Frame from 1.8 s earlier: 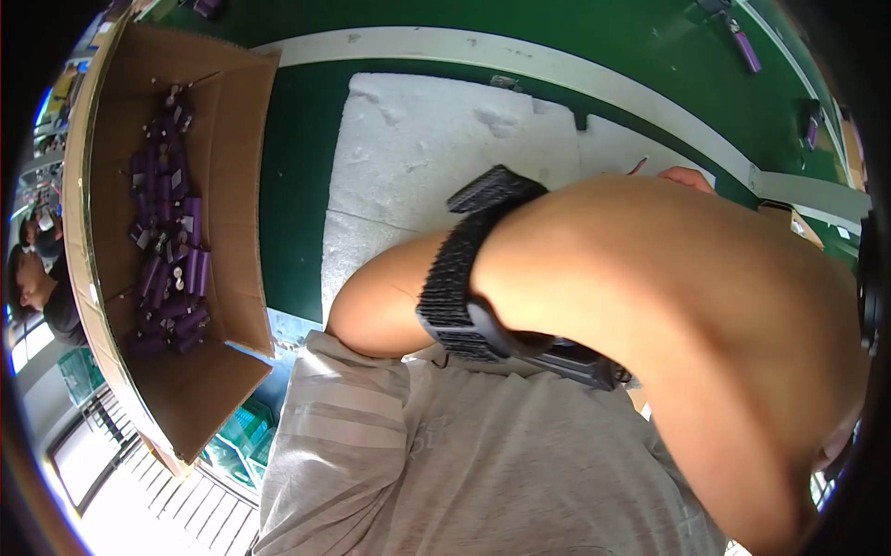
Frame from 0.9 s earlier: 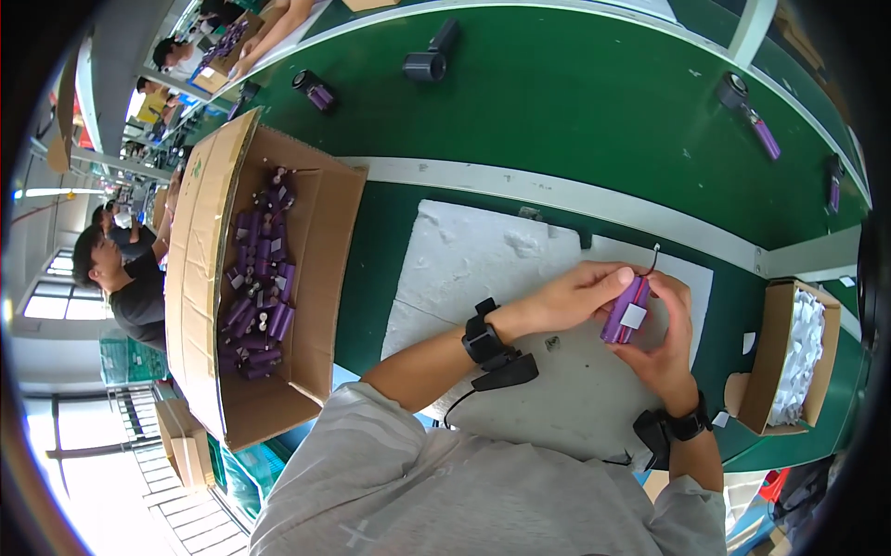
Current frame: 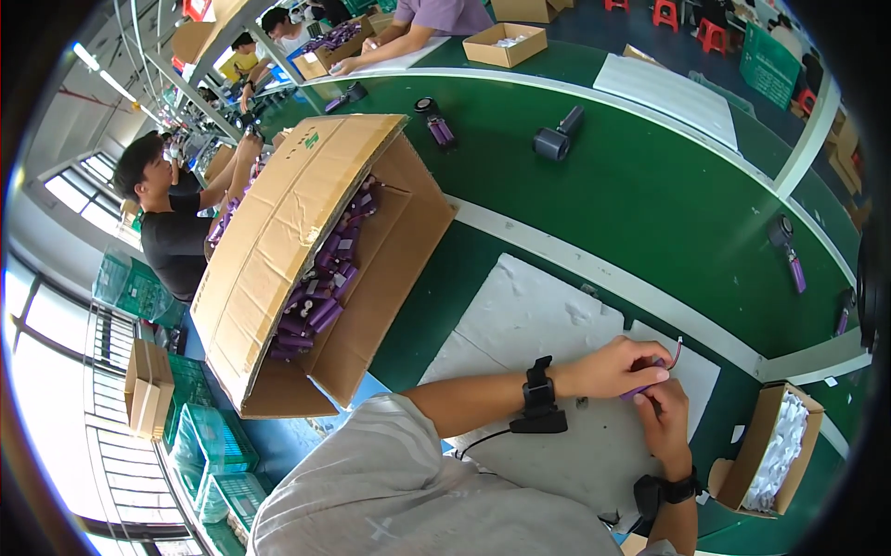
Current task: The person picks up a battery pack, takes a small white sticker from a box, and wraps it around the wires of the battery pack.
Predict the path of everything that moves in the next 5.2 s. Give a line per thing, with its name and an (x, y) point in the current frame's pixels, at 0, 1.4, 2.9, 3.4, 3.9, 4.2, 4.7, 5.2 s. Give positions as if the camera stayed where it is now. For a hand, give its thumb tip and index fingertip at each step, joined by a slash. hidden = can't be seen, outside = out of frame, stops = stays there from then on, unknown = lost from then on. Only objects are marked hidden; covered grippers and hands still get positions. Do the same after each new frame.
purple battery pack with wires: (645, 378) (646, 377) (642, 384) (643, 394) (643, 388) (642, 388) (636, 386) (631, 361)
left hand: (660, 376)/(665, 366) (664, 381)/(668, 364) (661, 388)/(663, 366) (660, 397)/(667, 372) (657, 398)/(661, 369) (655, 404)/(661, 371) (655, 397)/(659, 372) (653, 334)/(658, 343)
right hand: (640, 398)/(645, 395) (644, 397)/(647, 394) (634, 408)/(643, 400) (645, 412)/(648, 405) (640, 411)/(646, 406) (642, 415)/(645, 407) (643, 415)/(646, 409) (678, 403)/(680, 402)

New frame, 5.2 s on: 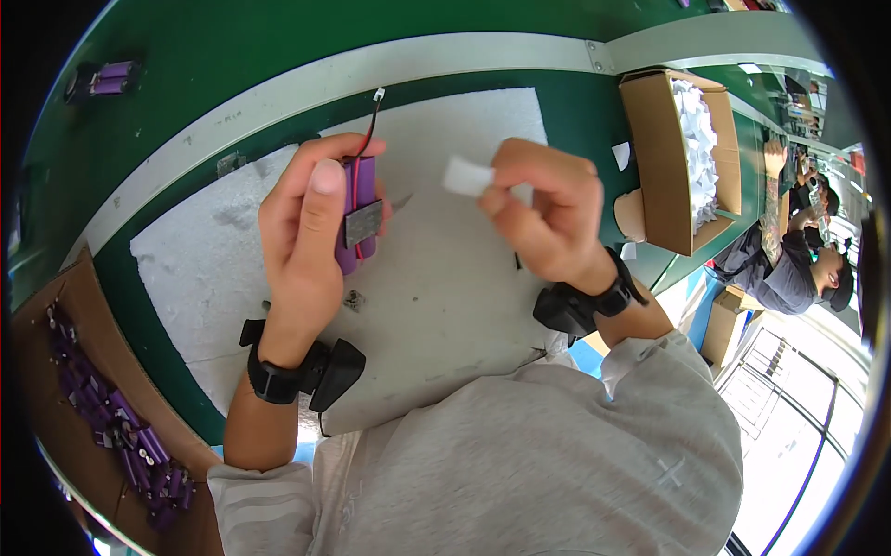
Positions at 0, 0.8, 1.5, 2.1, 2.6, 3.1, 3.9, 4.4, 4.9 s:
purple battery pack with wires: (358, 214) (361, 214) (347, 211) (351, 206) (317, 193) (345, 206) (363, 211) (374, 208) (369, 203)
small white sticker paper: (628, 252) (628, 252) (628, 252) (593, 255) (402, 130) (426, 117) (438, 129) (454, 150) (461, 152)
left hand: (342, 163)/(381, 149) (335, 146)/(387, 151) (319, 154)/(366, 143) (316, 147)/(362, 136) (277, 143)/(331, 134) (333, 152)/(364, 149) (355, 166)/(375, 159) (382, 174)/(398, 172) (389, 191)/(401, 182)
right hand: (500, 204)/(502, 202) (622, 153)/(622, 131) (638, 270)/(640, 241) (605, 255)/(604, 238) (419, 139)/(418, 134) (442, 121)/(438, 111) (453, 138)/(438, 116) (442, 159)/(441, 137) (448, 160)/(454, 138)

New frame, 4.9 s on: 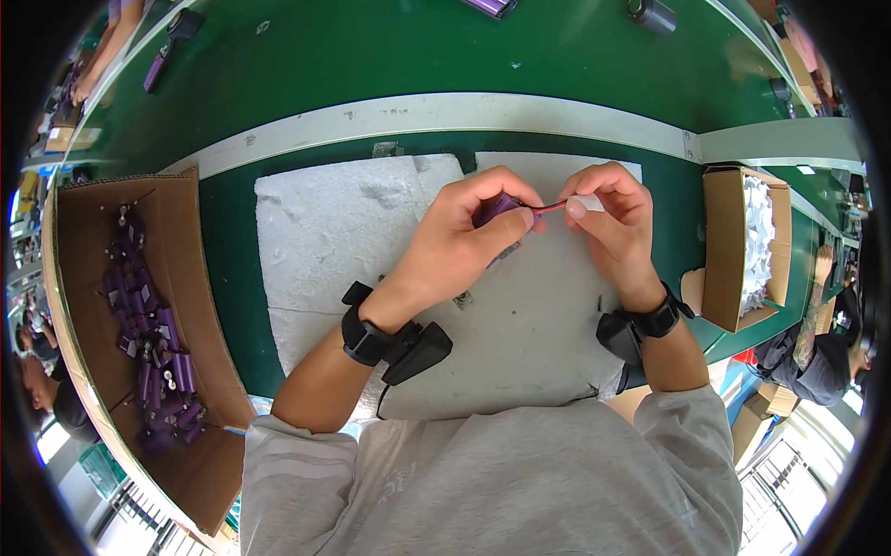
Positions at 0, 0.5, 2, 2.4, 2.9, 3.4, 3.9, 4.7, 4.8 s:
purple battery pack with wires: (504, 222) (510, 188) (495, 155) (504, 159) (524, 167) (532, 182) stops
small white sticker paper: (586, 203) (608, 183) (631, 164) (583, 194) hidden hidden hidden hidden hidden
left hand: (525, 218)/(534, 213) (487, 194)/(517, 146) (472, 167)/(490, 127) (482, 173)/(497, 132) (503, 187)/(521, 143) (514, 203)/(530, 158) (506, 201)/(528, 158) (509, 206)/(533, 162) (509, 206)/(533, 163)
right hand: (572, 206)/(581, 190) (597, 179)/(603, 171) (615, 164)/(616, 161) (590, 193)/(568, 184) (579, 179)/(564, 161) (581, 185)/(578, 173) (577, 188)/(581, 185) (586, 183)/(586, 186) (587, 183)/(585, 186)

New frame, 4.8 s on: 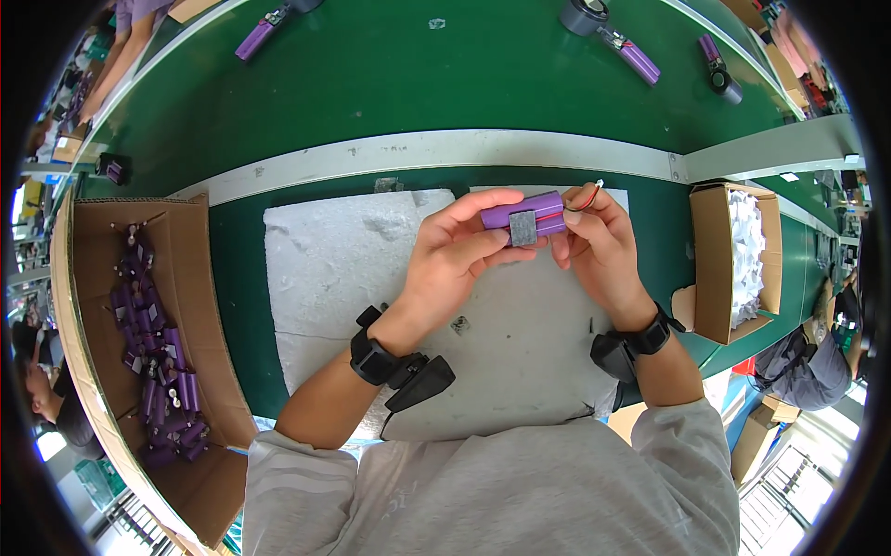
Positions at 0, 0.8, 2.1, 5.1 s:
right hand: (573, 211)/(572, 213) (572, 211)/(572, 213) (580, 215)/(586, 225) (577, 215)/(580, 216)

